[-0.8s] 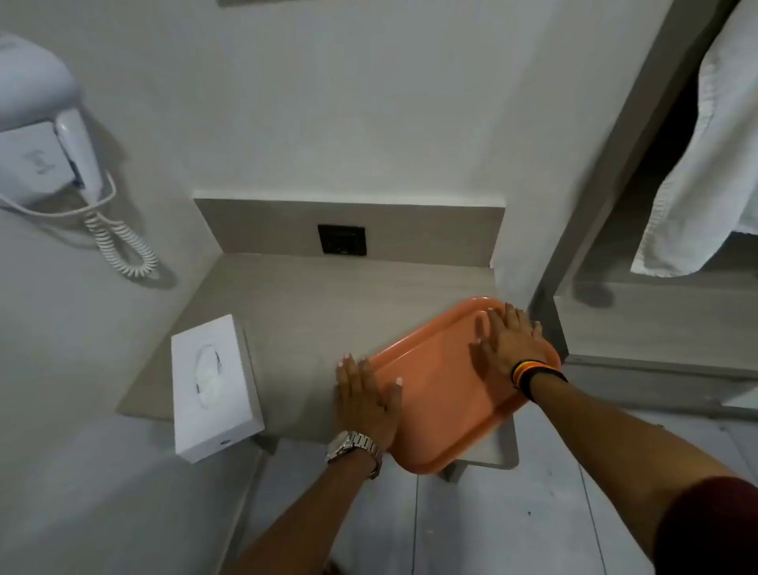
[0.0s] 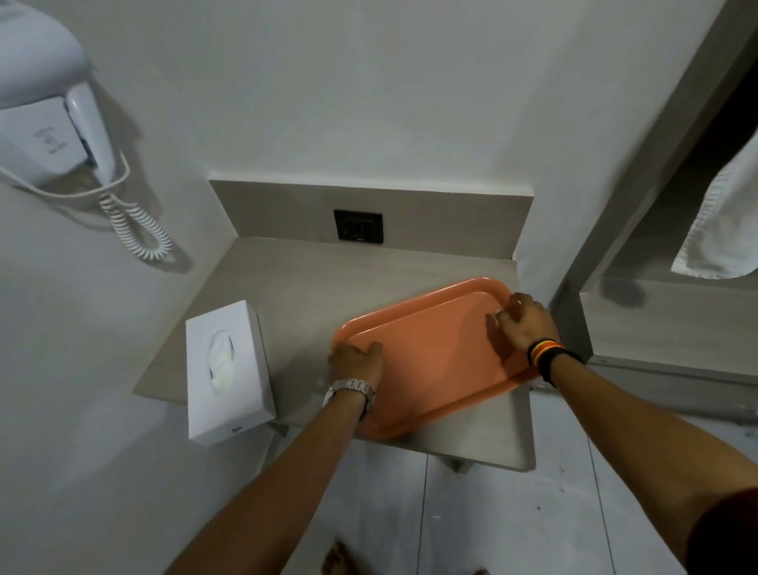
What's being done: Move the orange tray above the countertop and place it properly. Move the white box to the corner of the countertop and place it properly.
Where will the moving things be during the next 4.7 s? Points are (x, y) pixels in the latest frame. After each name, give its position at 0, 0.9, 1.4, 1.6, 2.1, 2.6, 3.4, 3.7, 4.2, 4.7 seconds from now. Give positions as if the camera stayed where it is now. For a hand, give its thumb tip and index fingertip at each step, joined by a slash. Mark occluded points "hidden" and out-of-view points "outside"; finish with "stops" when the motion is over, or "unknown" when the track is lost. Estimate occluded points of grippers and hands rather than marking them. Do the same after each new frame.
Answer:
orange plastic tray: (436, 358) (387, 310) (385, 305) (388, 290) (390, 282) (395, 287) stops
white tissue box: (227, 371) (227, 371) (227, 371) (227, 371) (227, 371) (227, 371) (224, 367) (220, 312) (227, 270) (224, 270)
left hand: (374, 343)/(359, 351) (323, 285)/(312, 281) (330, 358)/(313, 333) (338, 337)/(318, 314) (329, 326)/(316, 303) (204, 347)/(181, 335) (180, 361)/(194, 369) (180, 298)/(192, 310) (202, 262)/(209, 273) (216, 291)/(205, 277)
right hand: (497, 312)/(511, 304) (436, 314)/(458, 301) (414, 371)/(433, 340) (417, 353)/(436, 323) (408, 339)/(428, 308) (271, 341)/(279, 305) (232, 381)/(250, 349) (224, 324)/(242, 304) (226, 271)/(246, 267) (240, 302)/(257, 282)

